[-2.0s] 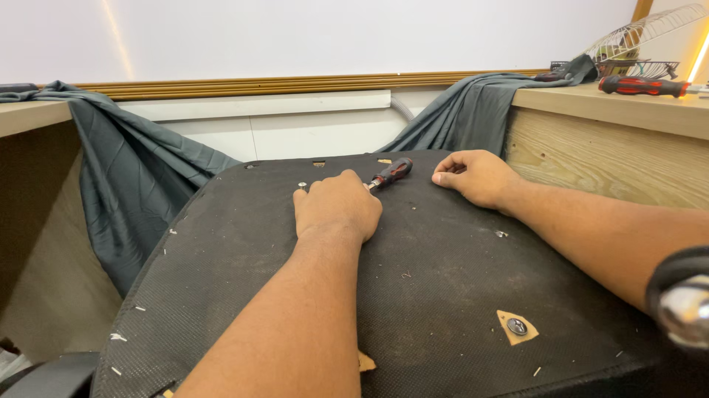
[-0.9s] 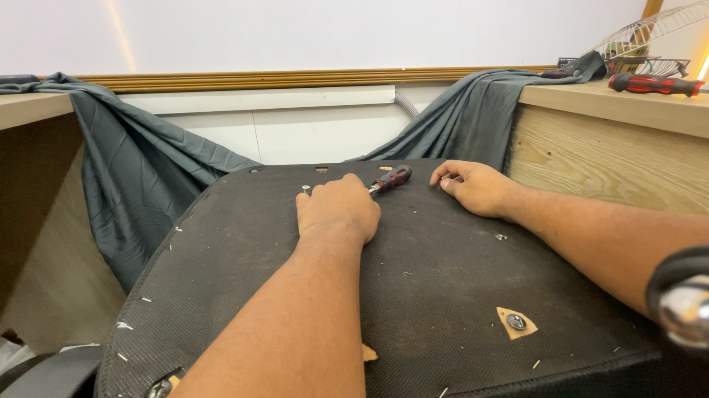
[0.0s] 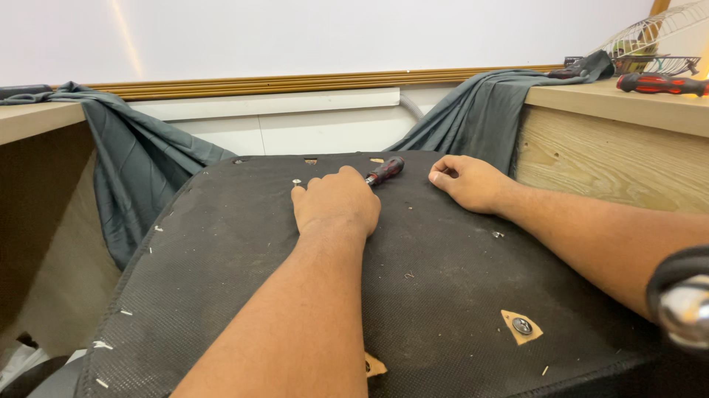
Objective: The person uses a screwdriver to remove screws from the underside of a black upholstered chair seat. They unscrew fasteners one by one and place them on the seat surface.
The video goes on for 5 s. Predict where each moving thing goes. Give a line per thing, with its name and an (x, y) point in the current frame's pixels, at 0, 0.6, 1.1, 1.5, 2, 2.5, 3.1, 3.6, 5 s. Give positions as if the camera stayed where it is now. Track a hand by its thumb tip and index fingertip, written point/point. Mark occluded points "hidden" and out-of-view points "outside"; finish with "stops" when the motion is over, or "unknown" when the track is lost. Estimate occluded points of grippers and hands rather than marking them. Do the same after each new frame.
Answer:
red and black screwdriver: (382, 172) (385, 169) (396, 173) (403, 170) (405, 173) (405, 172) (429, 141) (486, 134) (518, 138)
left hand: (361, 200)/(352, 202) (364, 196)/(351, 192) (372, 203)/(360, 200) (373, 203)/(363, 198) (375, 206)/(366, 203) (375, 203)/(364, 199) (415, 190)/(402, 185) (448, 216)/(428, 203) (536, 228)/(519, 227)
right hand: (433, 177)/(435, 177) (430, 176)/(444, 176) (436, 176)/(449, 177) (445, 174)/(462, 178) (448, 177)/(463, 166) (443, 185)/(439, 177) (413, 157)/(407, 182) (479, 158)/(468, 165) (537, 159)/(511, 157)

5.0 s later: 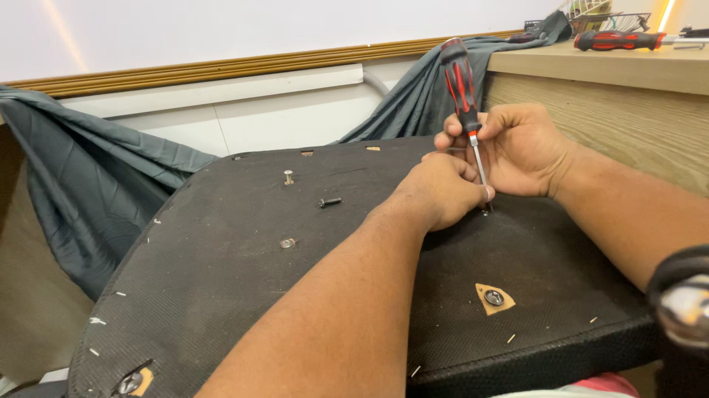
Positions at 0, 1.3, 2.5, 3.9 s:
red and black screwdriver: (466, 111) (468, 106) (490, 98) (479, 97)
right hand: (486, 130)/(461, 130) (491, 69)/(466, 132) (469, 98)/(476, 130) (457, 105)/(467, 130)

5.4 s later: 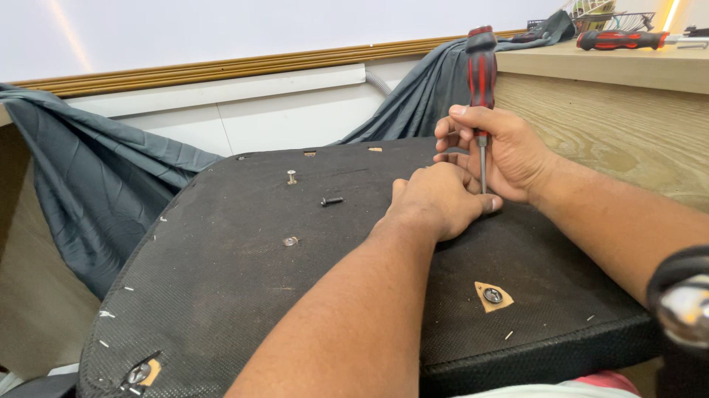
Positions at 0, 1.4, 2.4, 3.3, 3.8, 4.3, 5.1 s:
red and black screwdriver: (482, 99) (508, 93) (514, 93) (495, 97) (494, 98) (482, 100) (478, 104)
small silver screw: hidden (478, 144) (481, 145) (465, 150) (457, 158) stops
left hand: (501, 205)/(482, 207) (490, 212)/(475, 207) (491, 213)/(474, 205) (481, 212)/(476, 206) (495, 212)/(474, 200) (503, 217)/(482, 201) (494, 219)/(483, 205)
right hand: (458, 108)/(467, 134) (481, 88)/(500, 121) (486, 88)/(508, 119) (469, 95)/(489, 135) (464, 109)/(473, 142) (464, 105)/(468, 135) (460, 111)/(470, 138)

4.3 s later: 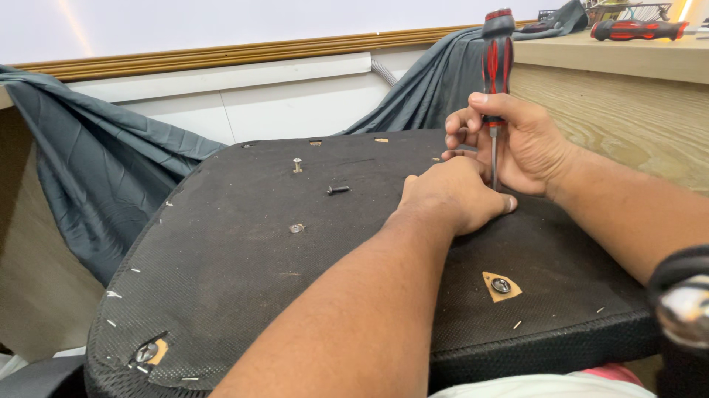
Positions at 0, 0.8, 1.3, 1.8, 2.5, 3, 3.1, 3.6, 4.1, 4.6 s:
red and black screwdriver: (495, 91) (491, 95) (516, 94) (534, 84) (533, 88) (519, 92) (522, 88) (520, 89) (513, 92) (508, 94)
small silver screw: (468, 147) (466, 148) (474, 138) (488, 127) (494, 129) hidden hidden hidden hidden (475, 144)
left hand: (513, 210)/(492, 195) (503, 212)/(492, 198) (496, 209)/(488, 201) (493, 210)/(484, 198) (510, 209)/(518, 188) (497, 209)/(488, 207) (503, 209)/(490, 207) (503, 208)/(495, 201) (504, 209)/(485, 206) (508, 190)/(491, 178)
right hand: (476, 96)/(480, 126) (473, 102)/(482, 130) (498, 79)/(512, 116) (514, 62)/(531, 101) (512, 69)/(529, 106) (497, 75)/(517, 115) (501, 72)/(518, 113) (500, 69)/(516, 112) (495, 73)/(500, 105) (487, 94)/(496, 118)

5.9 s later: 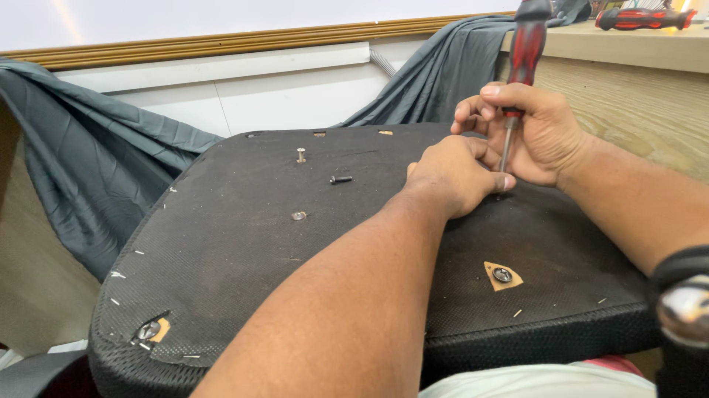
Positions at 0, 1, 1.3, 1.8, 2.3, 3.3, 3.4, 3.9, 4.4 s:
red and black screwdriver: (520, 82) (503, 77) (505, 74) (508, 78) (516, 81) (526, 78) (526, 77) (529, 79) (525, 74)
left hand: (518, 185)/(502, 173) (517, 196)/(492, 175) (517, 195)/(491, 176) (510, 201)/(492, 180) (511, 189)/(492, 182) (509, 195)/(494, 182) (508, 194)/(495, 184) (507, 200)/(497, 187) (503, 191)/(490, 178)
right hand: (489, 88)/(500, 114) (483, 91)/(490, 115) (483, 90)/(494, 115) (484, 91)/(493, 117) (483, 99)/(487, 123) (495, 73)/(502, 117) (494, 77)/(503, 117) (489, 78)/(521, 115) (487, 80)/(512, 114)

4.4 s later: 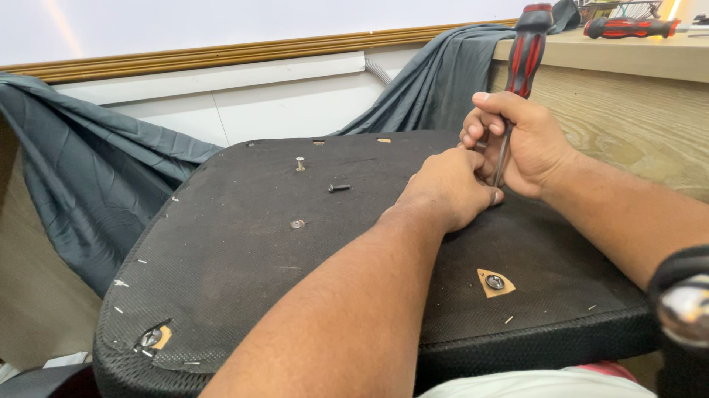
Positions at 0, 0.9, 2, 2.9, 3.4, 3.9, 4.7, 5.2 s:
red and black screwdriver: (517, 88) (512, 93) (504, 94) (516, 89) (517, 91) (518, 89) stops
left hand: (500, 201)/(486, 188) (504, 204)/(490, 181) (511, 208)/(483, 199) (502, 214)/(485, 206) (504, 217)/(509, 195) (512, 225)/(524, 207) (490, 221)/(503, 203) (496, 216)/(495, 207)
right hand: (480, 94)/(506, 127) (483, 95)/(490, 120) (478, 103)/(485, 130) (489, 87)/(505, 115) (492, 92)/(507, 119) stops

